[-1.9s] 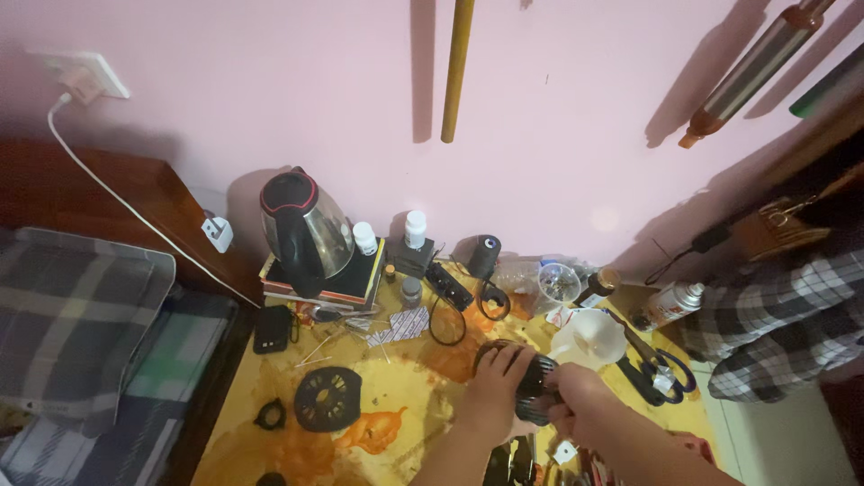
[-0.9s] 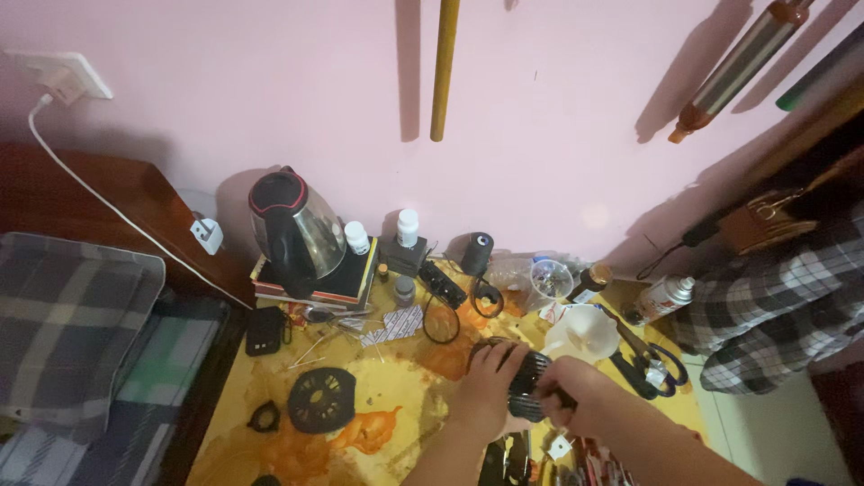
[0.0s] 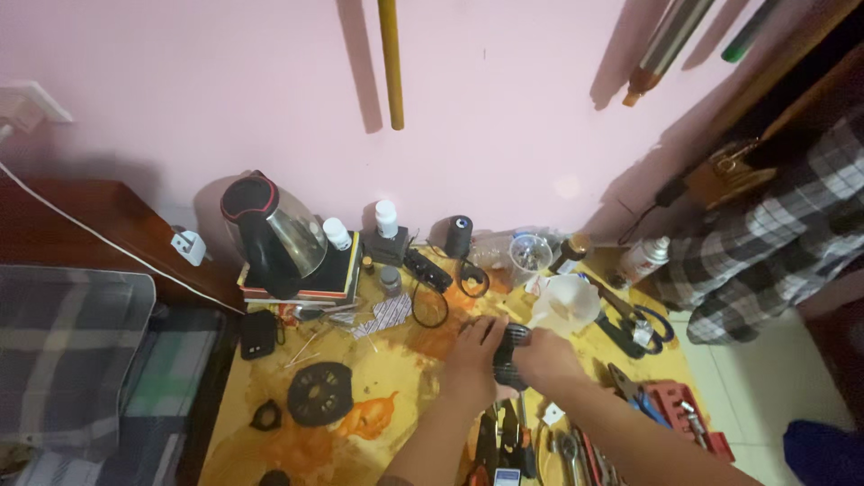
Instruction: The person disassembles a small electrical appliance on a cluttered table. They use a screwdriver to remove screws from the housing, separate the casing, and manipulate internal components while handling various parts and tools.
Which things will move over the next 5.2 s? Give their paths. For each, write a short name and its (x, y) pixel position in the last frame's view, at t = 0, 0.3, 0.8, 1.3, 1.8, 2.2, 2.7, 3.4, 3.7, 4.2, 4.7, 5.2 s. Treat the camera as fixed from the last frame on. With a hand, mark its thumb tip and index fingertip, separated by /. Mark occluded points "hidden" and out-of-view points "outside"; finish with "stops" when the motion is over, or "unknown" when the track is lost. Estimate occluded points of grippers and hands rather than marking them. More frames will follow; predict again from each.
right hand: (523, 351)/(526, 349) (506, 341)/(522, 342) (508, 361)/(505, 341) (509, 369)/(508, 349) (510, 364)/(505, 342) (513, 372)/(510, 353) (513, 376)/(510, 364) (515, 374)/(520, 361) (502, 375)/(514, 355) (509, 379)/(499, 352) (509, 368)/(510, 352) (508, 373)/(504, 344)

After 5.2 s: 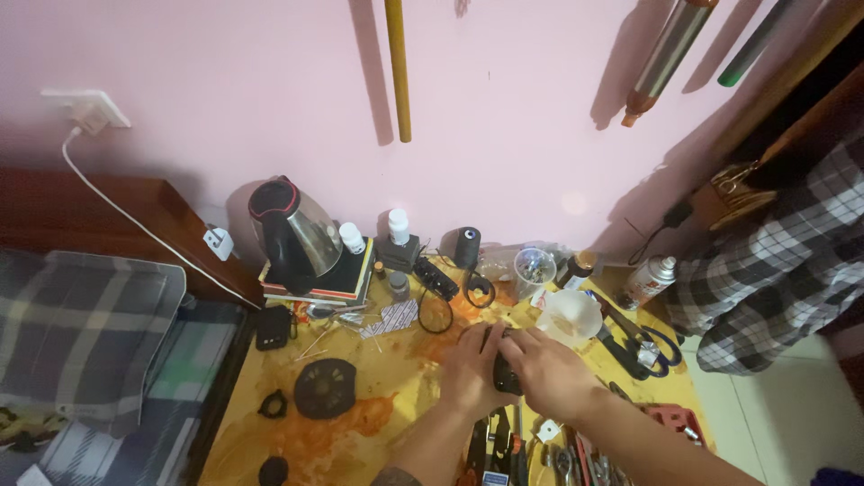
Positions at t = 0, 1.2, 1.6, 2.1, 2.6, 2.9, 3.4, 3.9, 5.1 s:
black vented motor cover: (504, 363) (508, 364) (516, 364) (493, 346) (377, 323) (331, 335) (394, 338) (388, 329) (377, 328)
fan motor with black mounting base: (495, 433) (493, 436) (491, 437) (494, 433) (497, 388) (503, 388) (500, 397) (507, 404) (495, 397)
left hand: (516, 399)/(500, 321) (518, 405)/(492, 320) (523, 406)/(499, 325) (515, 388)/(466, 301) (399, 357)/(345, 287) (351, 365)/(303, 297) (406, 373)/(373, 303) (394, 361)/(370, 294) (502, 392)/(480, 355)
right hand: (510, 375)/(508, 347) (500, 433)/(521, 426) (470, 441)/(506, 416) (477, 436)/(504, 425) (500, 444)/(487, 437) (488, 432)/(507, 411) (485, 438)/(516, 417) (494, 450)/(528, 441) (481, 444)/(513, 433)

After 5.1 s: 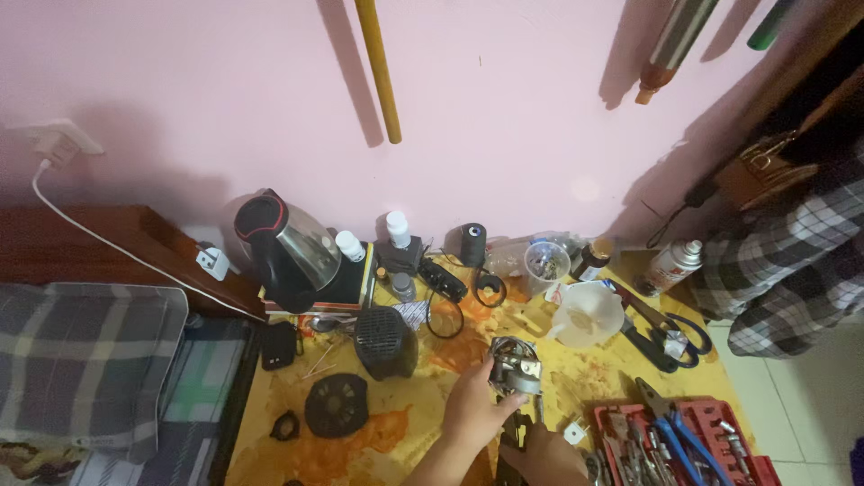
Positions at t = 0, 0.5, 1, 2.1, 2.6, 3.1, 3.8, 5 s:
fan motor with black mounting base: (514, 402) (514, 400) (504, 402) (481, 401) (467, 397) (481, 405) (483, 402) (480, 416)
left hand: (520, 401)/(495, 362) (486, 381)/(483, 377) (484, 377)/(478, 373) (468, 386)/(447, 379) (430, 383)/(424, 386) (439, 401)/(434, 405) (430, 391)/(430, 395) (473, 447)/(469, 454)
right hand: (504, 452)/(537, 437) (502, 449)/(541, 438) (492, 452)/(528, 445) (470, 453)/(510, 451) (472, 437)/(492, 440) (489, 443)/(509, 442) (482, 457)/(501, 451) (535, 449)/(545, 457)

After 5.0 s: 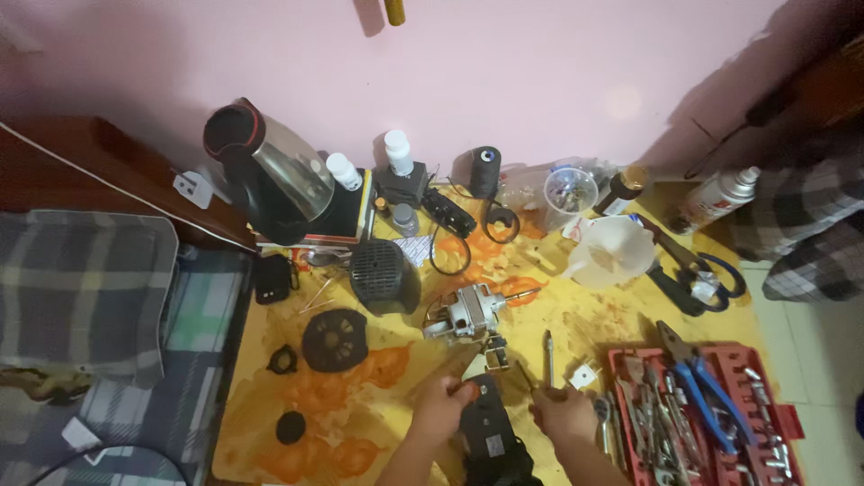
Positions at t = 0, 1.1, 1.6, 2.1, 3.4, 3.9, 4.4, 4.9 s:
long steel-shaft screwdriver: (549, 369) (549, 369) (568, 406) (493, 411) (454, 390) (466, 389) (471, 398) (472, 427)
left hand: (471, 389)/(467, 395) (454, 384)/(450, 391) (459, 375)/(451, 372) (464, 377)/(465, 373) (465, 373)/(463, 378) (465, 374)/(466, 382) (453, 398)/(459, 391) (456, 432)/(454, 413)
right hand: (536, 393)/(545, 400) (547, 412)/(574, 394) (579, 420)/(571, 405) (522, 415)/(525, 404) (503, 392)/(507, 384) (517, 392)/(514, 379) (506, 396)/(515, 405) (504, 424)/(509, 423)

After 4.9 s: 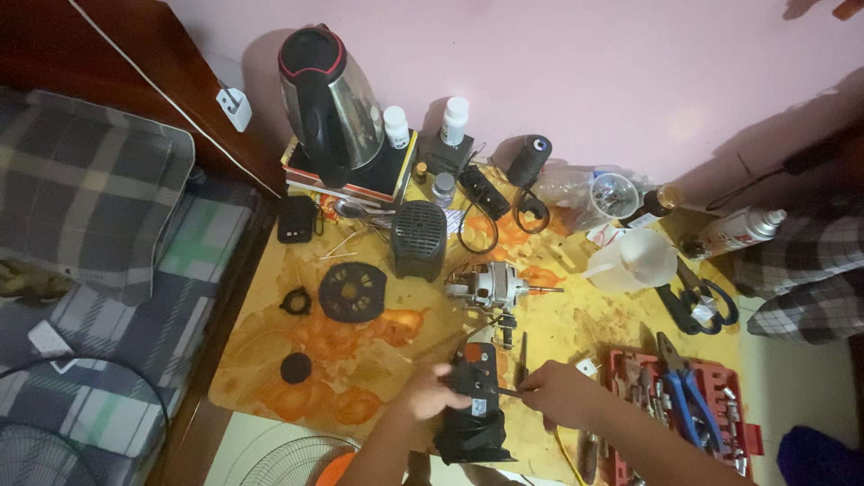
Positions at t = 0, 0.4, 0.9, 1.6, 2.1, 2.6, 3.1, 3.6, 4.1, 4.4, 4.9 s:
long steel-shaft screwdriver: (521, 394) (513, 392) (525, 394) (521, 396) (521, 395) (532, 405) (539, 409) (548, 412) (550, 412) (555, 414) (558, 399)
left hand: (466, 402)/(462, 385) (472, 402)/(471, 380) (469, 418)/(447, 371) (472, 402)/(461, 373) (478, 405)/(475, 380) (476, 400)/(473, 379) (485, 399)/(451, 364) (500, 412)/(463, 360) (471, 403)/(460, 366) (469, 395)/(458, 369) (469, 398)/(451, 374)
right hand: (527, 399)/(525, 400) (520, 396)/(519, 395) (533, 399)/(530, 396) (525, 403)/(522, 401) (524, 402)/(521, 394) (540, 413)/(536, 410) (551, 419)/(546, 414) (552, 422)/(550, 416) (553, 421)/(553, 411) (559, 426)/(559, 419) (566, 415)/(562, 408)

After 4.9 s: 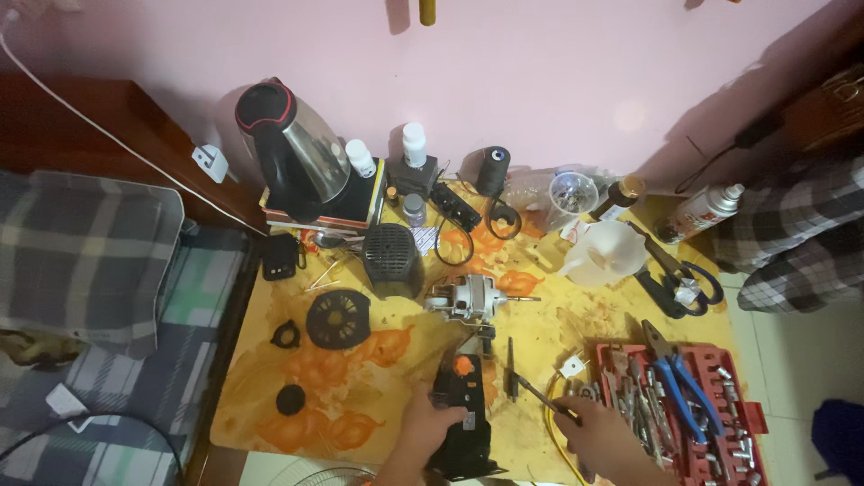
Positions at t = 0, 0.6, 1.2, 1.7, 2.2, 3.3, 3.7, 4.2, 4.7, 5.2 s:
fan motor with black mounting base: (468, 343) (470, 335) (477, 303) (497, 332) (497, 356) (494, 380) stops
long steel-shaft screwdriver: (551, 404) (552, 408) (558, 389) (608, 353) (603, 369) (589, 402) (593, 404) (525, 448) (490, 448) (493, 444)
left hand: (464, 411)/(447, 390) (458, 401)/(435, 376) (452, 355)/(443, 318) (454, 367)/(462, 339) (464, 398)/(466, 380) (444, 446)/(442, 428) (425, 453)/(426, 419) (433, 398)/(438, 365) (434, 422)/(439, 372) (438, 429)/(440, 375)
right hand: (559, 418)/(557, 412) (561, 422)/(561, 412) (565, 406)/(566, 398) (592, 356)/(589, 360) (572, 364)/(584, 375) (561, 409)/(569, 417) (570, 410)/(578, 417) (521, 471)/(530, 458) (493, 465)/(491, 445) (495, 458)/(496, 440)

